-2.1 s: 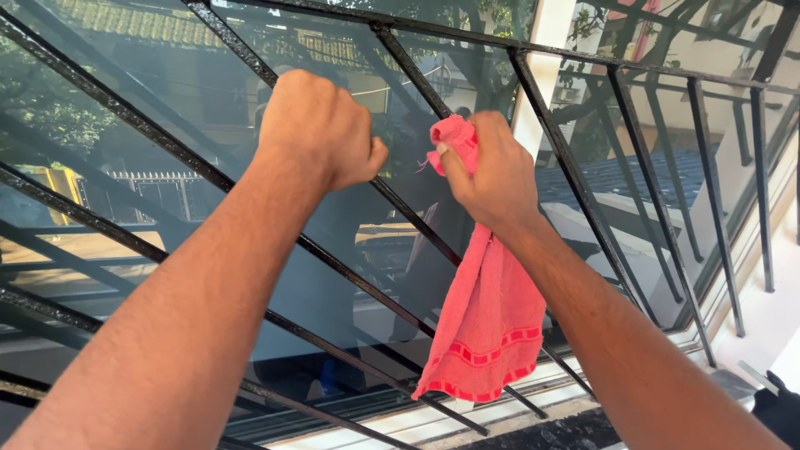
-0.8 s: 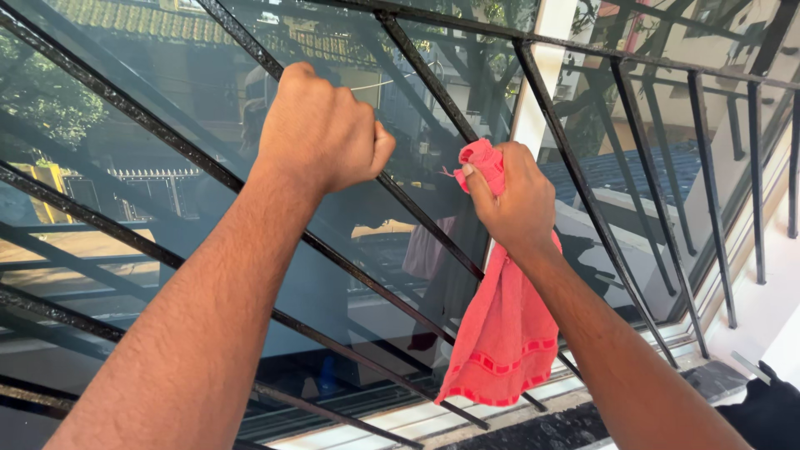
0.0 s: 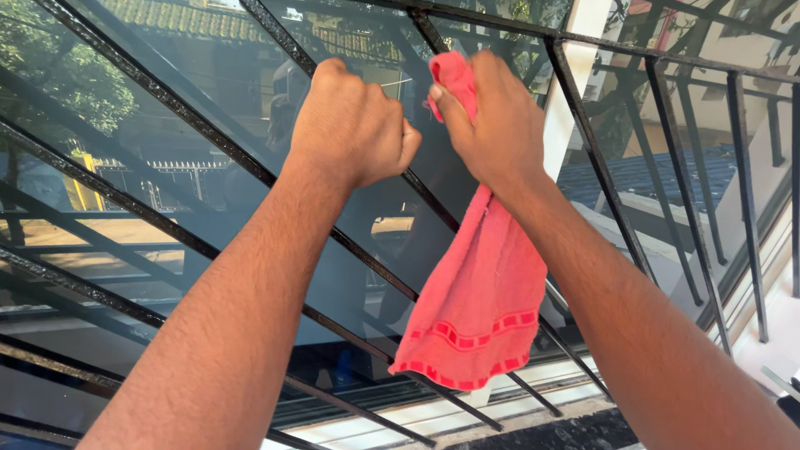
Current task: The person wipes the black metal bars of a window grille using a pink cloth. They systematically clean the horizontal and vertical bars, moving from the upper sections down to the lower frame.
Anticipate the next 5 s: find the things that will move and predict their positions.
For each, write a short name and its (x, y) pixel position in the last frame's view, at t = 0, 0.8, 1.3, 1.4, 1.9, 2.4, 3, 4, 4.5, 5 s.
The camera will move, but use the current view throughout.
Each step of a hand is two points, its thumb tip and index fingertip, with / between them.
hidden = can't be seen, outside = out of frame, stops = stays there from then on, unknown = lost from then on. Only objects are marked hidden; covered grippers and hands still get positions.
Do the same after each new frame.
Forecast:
pink cloth: (478, 265) (496, 253) (503, 279) (512, 288) (493, 267) (528, 292) (496, 258) (544, 325) stops
right hand: (438, 92)/(471, 86) (429, 82)/(460, 70) (453, 116)/(485, 104) (464, 133)/(495, 121) (429, 87)/(463, 75) (473, 140)/(501, 132) (420, 69)/(454, 62) (507, 189)/(527, 179) stops

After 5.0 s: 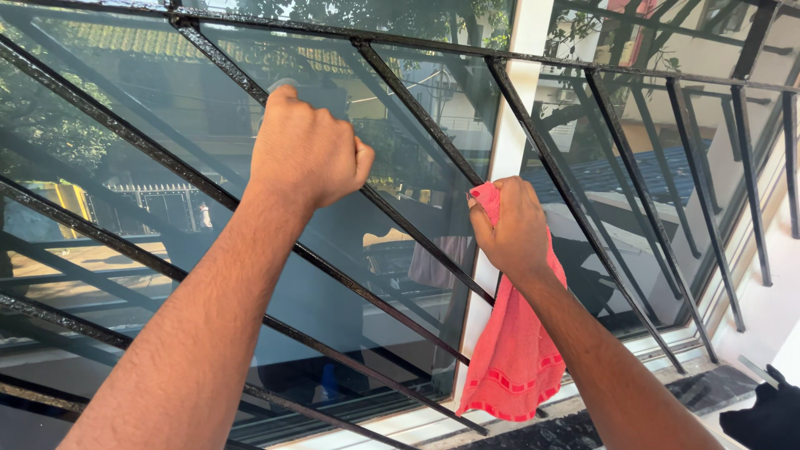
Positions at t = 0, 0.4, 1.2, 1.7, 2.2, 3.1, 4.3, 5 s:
pink cloth: (516, 325) (512, 325) (511, 299) (448, 288) (520, 319) (503, 302) (538, 330) (495, 321)
left hand: (351, 135)/(314, 165) (350, 132)/(309, 165) (342, 134)/(313, 164) (349, 140)/(319, 166) (345, 134)/(306, 169) (350, 133)/(311, 163) (412, 221)/(354, 233) (415, 262)/(353, 229)
right hand: (473, 202)/(493, 192) (474, 202)/(492, 192) (426, 164)/(452, 142) (405, 137)/(421, 105) (473, 208)/(477, 170) (452, 179)/(454, 130) (488, 230)/(488, 187) (451, 197)/(454, 150)

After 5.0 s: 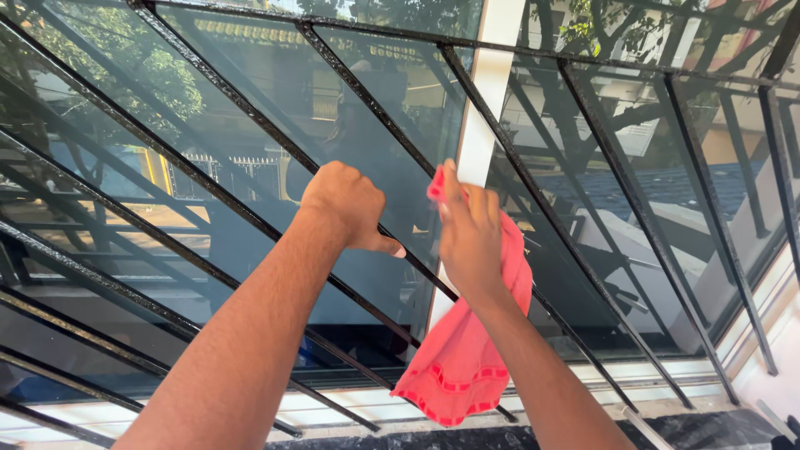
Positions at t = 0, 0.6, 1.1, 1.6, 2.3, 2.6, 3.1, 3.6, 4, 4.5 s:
pink cloth: (465, 328) (535, 352) (479, 330) (537, 364) (479, 337) (518, 355) (484, 320) (508, 347) (516, 354) (480, 331)
left hand: (400, 262)/(350, 225) (403, 261)/(344, 227) (401, 263)/(344, 228) (406, 264)/(344, 233) (404, 265)/(348, 231) (404, 264)/(345, 231) (404, 266)/(346, 231) (404, 266)/(341, 235) (406, 266)/(345, 232) (429, 231)/(441, 188)
right hand: (443, 206)/(448, 162) (492, 257)/(497, 220) (452, 219)/(455, 173) (501, 272)/(504, 236) (458, 222)/(462, 180) (485, 254)/(489, 215) (441, 200)/(440, 157) (476, 244)/(479, 207) (476, 244)/(476, 204) (447, 214)/(447, 176)

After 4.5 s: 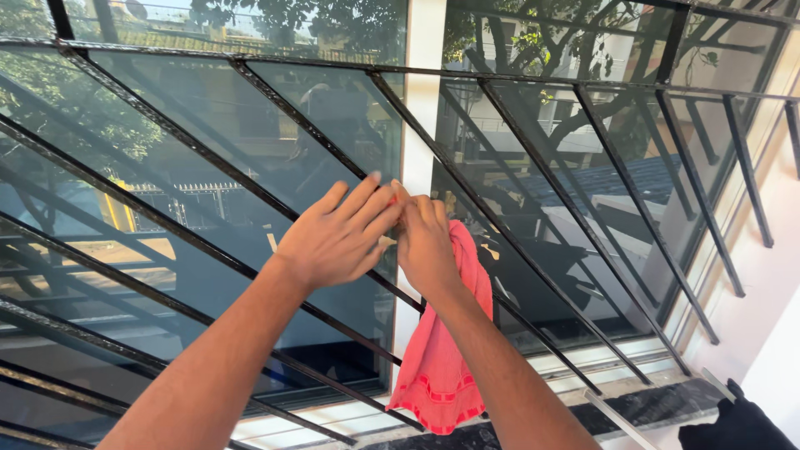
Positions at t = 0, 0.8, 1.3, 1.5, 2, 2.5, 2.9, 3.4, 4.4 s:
pink cloth: (441, 335) (467, 361) (479, 391) (491, 394) (483, 384) (501, 389) (488, 350) (441, 354) (443, 325)
left hand: (382, 243)/(389, 201) (396, 248)/(379, 229) (405, 245)/(392, 230) (416, 263)/(390, 238) (424, 278)/(389, 244) (433, 275)/(392, 247) (430, 266)/(405, 249) (425, 262)/(425, 228) (379, 257)/(360, 249)
right hand: (401, 225)/(397, 188) (419, 257)/(415, 239) (461, 303)/(465, 277) (470, 302)/(469, 284) (455, 291)/(456, 273) (489, 319)/(487, 297) (449, 288)/(446, 274) (383, 297)/(383, 272) (383, 277)/(414, 231)

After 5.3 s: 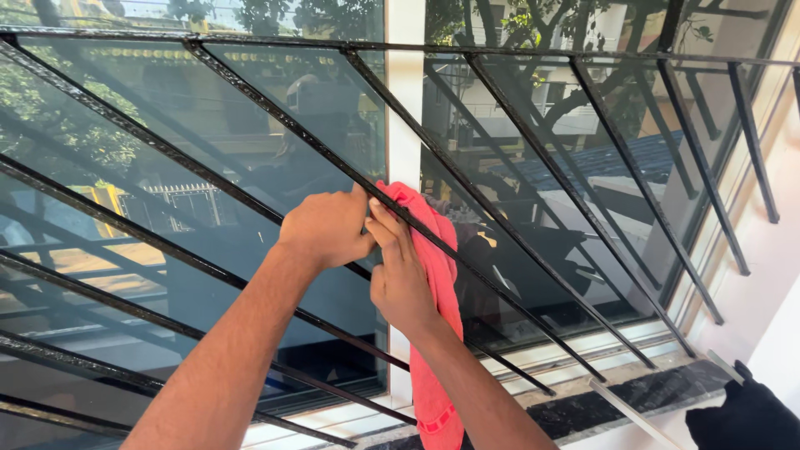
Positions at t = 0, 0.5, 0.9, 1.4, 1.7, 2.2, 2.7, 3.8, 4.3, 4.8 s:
pink cloth: (432, 306) (422, 315) (419, 314) (408, 296) (406, 302) (403, 291) (403, 295) (390, 277) (397, 258) (397, 269)
left hand: (368, 229)/(352, 206) (382, 215)/(350, 208) (385, 212)/(356, 200) (379, 209)/(356, 199) (382, 205)/(355, 202) (382, 211)/(358, 208) (374, 206)/(351, 206) (368, 199)/(337, 195) (369, 198)/(339, 189) (364, 180)/(343, 199)
right hand: (385, 261)/(366, 218) (415, 208)/(421, 193) (414, 199)/(420, 196) (379, 176)/(388, 166) (402, 200)/(417, 179) (400, 176)/(404, 162) (368, 225)/(386, 181) (354, 212)/(388, 151) (347, 148)/(395, 95) (363, 234)/(378, 181)

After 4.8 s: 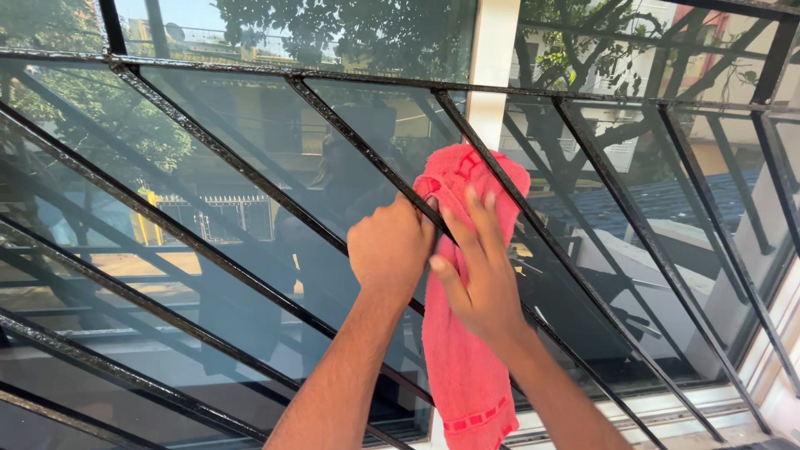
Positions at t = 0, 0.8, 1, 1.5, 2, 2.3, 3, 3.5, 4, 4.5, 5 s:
pink cloth: (465, 297) (458, 257) (457, 239) (458, 277) (479, 305) (464, 313) (464, 350) (465, 367) (480, 373) (489, 437) (482, 432)
left hand: (431, 203)/(407, 222) (433, 218)/(415, 217) (433, 222)/(415, 220) (438, 223)/(416, 217) (438, 224)/(415, 220) (450, 252)/(420, 246) (442, 286)/(427, 282) (440, 298)/(422, 285) (465, 301)/(443, 293) (486, 378)/(499, 342) outside
right hand: (431, 260)/(449, 207) (424, 172)/(452, 139) (424, 149)/(460, 105) (491, 239)/(465, 204) (455, 247)/(469, 227) (464, 258)/(465, 229) (448, 282)/(470, 248) (460, 290)/(470, 269) (469, 346)/(479, 336) (480, 362)/(502, 352) (445, 433)/(453, 426)

